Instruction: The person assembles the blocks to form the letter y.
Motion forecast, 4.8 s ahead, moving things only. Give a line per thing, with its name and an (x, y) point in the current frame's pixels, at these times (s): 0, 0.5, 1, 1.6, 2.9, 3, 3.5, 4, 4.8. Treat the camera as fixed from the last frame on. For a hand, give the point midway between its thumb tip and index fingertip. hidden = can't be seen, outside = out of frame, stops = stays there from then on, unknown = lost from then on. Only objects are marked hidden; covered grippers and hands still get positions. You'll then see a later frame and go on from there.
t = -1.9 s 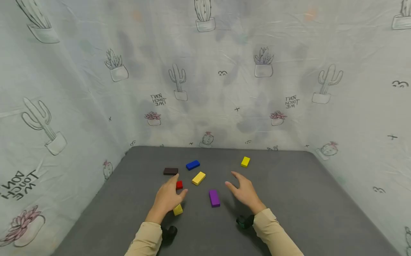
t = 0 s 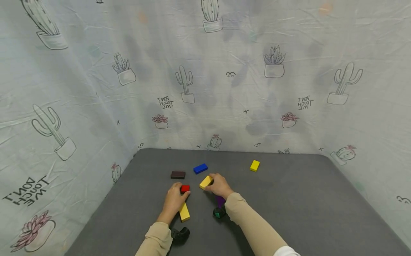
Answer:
small red cube: (186, 188) (185, 188) (185, 185) (192, 181) (246, 183) stops
yellow rectangular block: (206, 182) (205, 182) (205, 182) (212, 175) (252, 175) (255, 175) (253, 176) (251, 173) (251, 173)
left hand: (184, 189) (184, 189) (183, 186) (191, 181) (245, 183) (247, 184) (250, 187) (248, 186) (248, 184)
right hand: (204, 183) (204, 184) (204, 184) (211, 176) (253, 176) (254, 176) (254, 177) (251, 175) (251, 173)

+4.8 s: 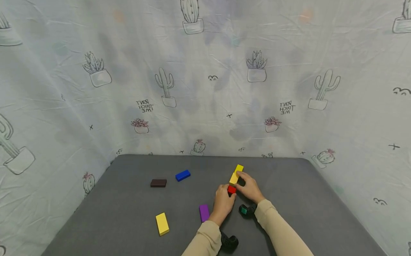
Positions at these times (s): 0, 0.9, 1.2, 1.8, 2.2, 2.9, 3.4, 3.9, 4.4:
left hand: (231, 191) (231, 188) (231, 187) (231, 187) (226, 186) (208, 201) (205, 209) (203, 213) (204, 216)

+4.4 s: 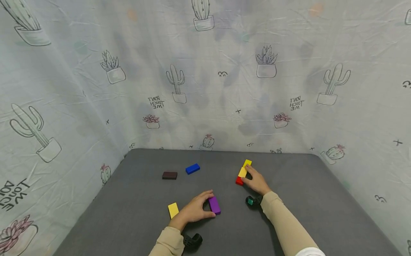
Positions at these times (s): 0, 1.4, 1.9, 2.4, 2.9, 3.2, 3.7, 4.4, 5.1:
purple rectangular block: (215, 205) (214, 201) (216, 192) (221, 188) (224, 180) (227, 178) (230, 177) stops
left hand: (213, 207) (213, 202) (215, 193) (220, 188) (223, 180) (225, 178) stops

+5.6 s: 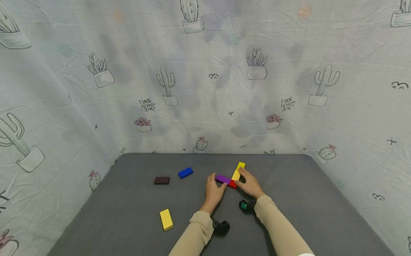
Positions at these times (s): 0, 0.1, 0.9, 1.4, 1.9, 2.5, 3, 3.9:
left hand: (219, 179) (218, 179) (212, 183) (190, 188) (166, 203) (166, 215) stops

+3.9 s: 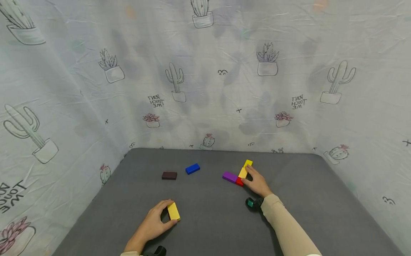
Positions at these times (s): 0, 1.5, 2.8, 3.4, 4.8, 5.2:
yellow rectangular block: (173, 211) (180, 195) (210, 174) (218, 172) stops
left hand: (174, 212) (179, 196) (209, 174) (216, 172) stops

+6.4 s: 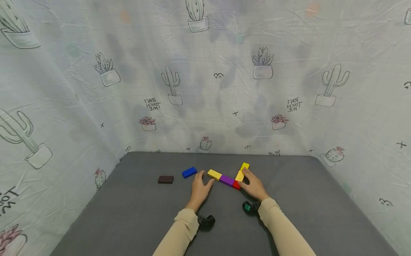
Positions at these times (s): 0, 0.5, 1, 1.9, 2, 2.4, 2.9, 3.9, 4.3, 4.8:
dark brown rectangular block: (166, 179) (166, 179) (166, 179) (167, 179) (167, 179) (167, 179) (166, 178) (179, 178) (201, 185) (221, 197)
left hand: (206, 176) (198, 179) (175, 178) (163, 179) (163, 179) (163, 180) (163, 180) (177, 179) (199, 186) (220, 199)

